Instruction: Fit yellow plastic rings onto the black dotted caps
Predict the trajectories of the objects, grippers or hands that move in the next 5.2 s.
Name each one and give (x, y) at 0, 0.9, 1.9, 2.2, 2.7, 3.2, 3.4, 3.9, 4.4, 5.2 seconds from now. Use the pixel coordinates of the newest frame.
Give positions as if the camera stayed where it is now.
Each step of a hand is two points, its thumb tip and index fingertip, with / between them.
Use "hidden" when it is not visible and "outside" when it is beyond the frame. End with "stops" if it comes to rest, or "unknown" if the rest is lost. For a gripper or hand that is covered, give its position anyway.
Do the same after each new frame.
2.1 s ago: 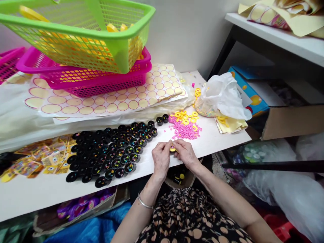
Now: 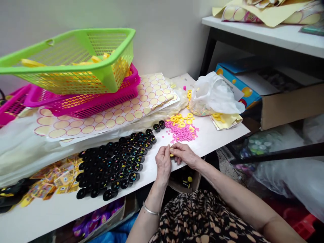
black cap with yellow lid: (172, 156) (174, 153) (184, 167) (185, 170) (186, 180) (185, 179) (189, 186) (186, 184) (187, 189) (179, 185)
left hand: (170, 147)/(171, 152) (175, 148)/(172, 153) (189, 169)/(189, 161) (188, 171)/(189, 168) (193, 180)/(192, 180) (188, 183)/(190, 183) (173, 179)/(181, 171) (179, 188)/(189, 178) (188, 200)/(192, 185) (156, 148)/(155, 144)
right hand: (170, 151)/(170, 152) (171, 158)/(173, 153) (186, 176)/(180, 155) (184, 180)/(175, 164) (187, 194)/(176, 178) (182, 192)/(172, 178) (185, 195)/(178, 181) (186, 198)/(177, 179) (188, 201)/(176, 184) (180, 198)/(174, 183)

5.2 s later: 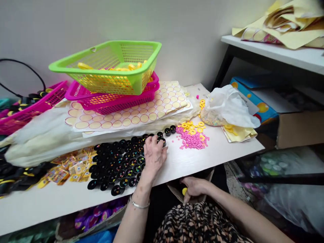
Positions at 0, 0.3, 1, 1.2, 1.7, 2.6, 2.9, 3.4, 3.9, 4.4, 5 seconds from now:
black dotted cap: (161, 142) (164, 140) (177, 153) (177, 153) (178, 154) (177, 154) (177, 154) (177, 154) (177, 155) (174, 155) (177, 153)
left hand: (167, 149)/(166, 146) (164, 143)/(163, 140) (180, 156)/(178, 151) (181, 156)/(176, 149) (181, 157)/(177, 151) (181, 157)/(178, 152) (181, 157)/(178, 151) (181, 158)/(178, 151) (179, 158)/(180, 151) (179, 156)/(180, 153) (180, 157)/(178, 150)
right hand: (185, 205)/(179, 189) (189, 200)/(183, 188) (183, 148)/(183, 151) (185, 147)/(183, 149) (185, 151)/(183, 154) (185, 152)/(185, 153) (185, 151)/(184, 152) (185, 152)/(184, 154) (180, 153)/(179, 156) (178, 155)/(176, 155) (193, 131)/(195, 131)

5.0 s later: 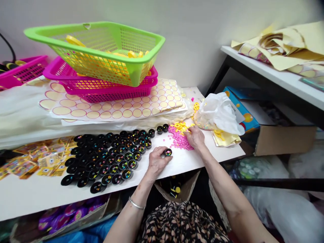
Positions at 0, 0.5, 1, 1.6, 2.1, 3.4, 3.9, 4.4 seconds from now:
black dotted cap: (168, 153) (168, 152) (169, 154) (169, 154) (169, 155) (175, 164) (184, 182) (186, 187)
yellow plastic ring with lid: hidden (189, 129) (171, 166) (170, 152) (169, 153) (175, 162) (183, 180) (186, 185)
left hand: (171, 156)/(170, 150) (171, 157)/(169, 147) (172, 158)/(169, 159) (165, 148)/(166, 152) (169, 148)/(169, 152) (181, 169)/(177, 159) (186, 191)/(189, 178) (189, 193)/(192, 185)
right hand: (186, 132)/(187, 132) (188, 128)/(191, 131) (173, 161)/(173, 159) (169, 157)/(170, 152) (170, 151)/(169, 151) (178, 154)/(177, 159) (185, 180)/(177, 173) (188, 193)/(180, 177)

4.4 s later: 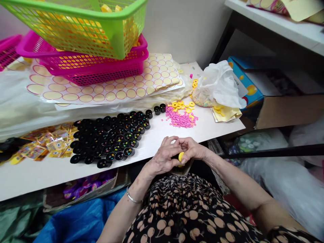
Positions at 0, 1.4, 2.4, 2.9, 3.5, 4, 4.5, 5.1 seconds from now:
black dotted cap: (157, 110) (164, 130) stops
yellow plastic ring with lid: hidden hidden (186, 110) (170, 136) (165, 129) stops
left hand: (184, 163)/(187, 156) (167, 132)/(165, 126) (166, 134)/(165, 124) (168, 134)/(168, 134) (160, 129)/(159, 128) (163, 125)/(166, 126) (164, 125)/(165, 127) (164, 132)/(163, 124)
right hand: (183, 163)/(176, 150) (171, 124)/(170, 125) (186, 110)/(187, 109) (173, 139)/(167, 138) (165, 132)/(163, 128) (163, 131)/(162, 127) (165, 125)/(165, 128) (170, 134)/(170, 134)

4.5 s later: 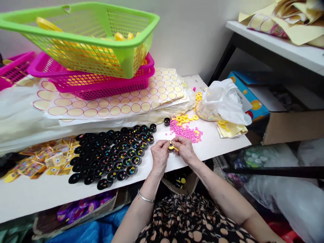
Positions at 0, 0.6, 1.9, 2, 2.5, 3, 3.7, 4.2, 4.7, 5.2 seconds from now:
black dotted cap: (171, 148) (170, 148) (182, 169) (184, 174) hidden hidden hidden hidden hidden hidden
black dotted cap: (167, 122) (167, 122) (167, 122) (167, 122) (167, 122) (166, 135) (170, 148) (171, 149) (172, 149) (169, 150)
yellow plastic ring with lid: (171, 146) (170, 146) (182, 168) (184, 172) hidden hidden hidden hidden hidden hidden
left hand: (170, 142)/(171, 143) (171, 150)/(168, 141) (183, 170)/(187, 159) (180, 174)/(186, 160) (169, 129)/(169, 127) (170, 138)/(170, 131) (173, 153)/(173, 147) (174, 153)/(173, 148) stops
right hand: (171, 143)/(171, 145) (177, 153)/(177, 152) (180, 174)/(175, 161) (183, 182)/(176, 164) (185, 181)/(182, 180) (187, 165)/(185, 166) (185, 142)/(184, 144) (183, 147)/(183, 150) (180, 147)/(178, 149) (174, 148)/(172, 151)

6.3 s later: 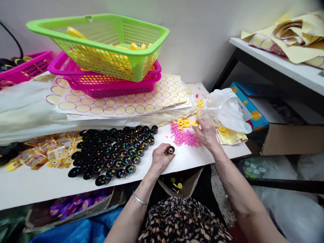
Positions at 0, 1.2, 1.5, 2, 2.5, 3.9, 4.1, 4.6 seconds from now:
black dotted cap: (170, 150) (171, 151) (171, 153) (171, 152) (171, 153) (176, 163) (182, 173) (186, 180)
yellow plastic ring with lid: (195, 124) (171, 149) (171, 151) (171, 151) (171, 151) (177, 161) (182, 170) (186, 179)
left hand: (173, 154)/(173, 149) (170, 144)/(169, 149) (171, 144)/(169, 148) (171, 143)/(169, 149) (170, 144)/(169, 149) (184, 169)/(180, 157) (185, 179)/(186, 165) (188, 184)/(191, 178)
right hand: (193, 128)/(192, 126) (169, 151)/(168, 149) (172, 144)/(170, 147) (170, 143)/(171, 148) (171, 144)/(172, 149) (183, 153)/(182, 158) (187, 154)/(181, 161) (187, 190)/(178, 169)

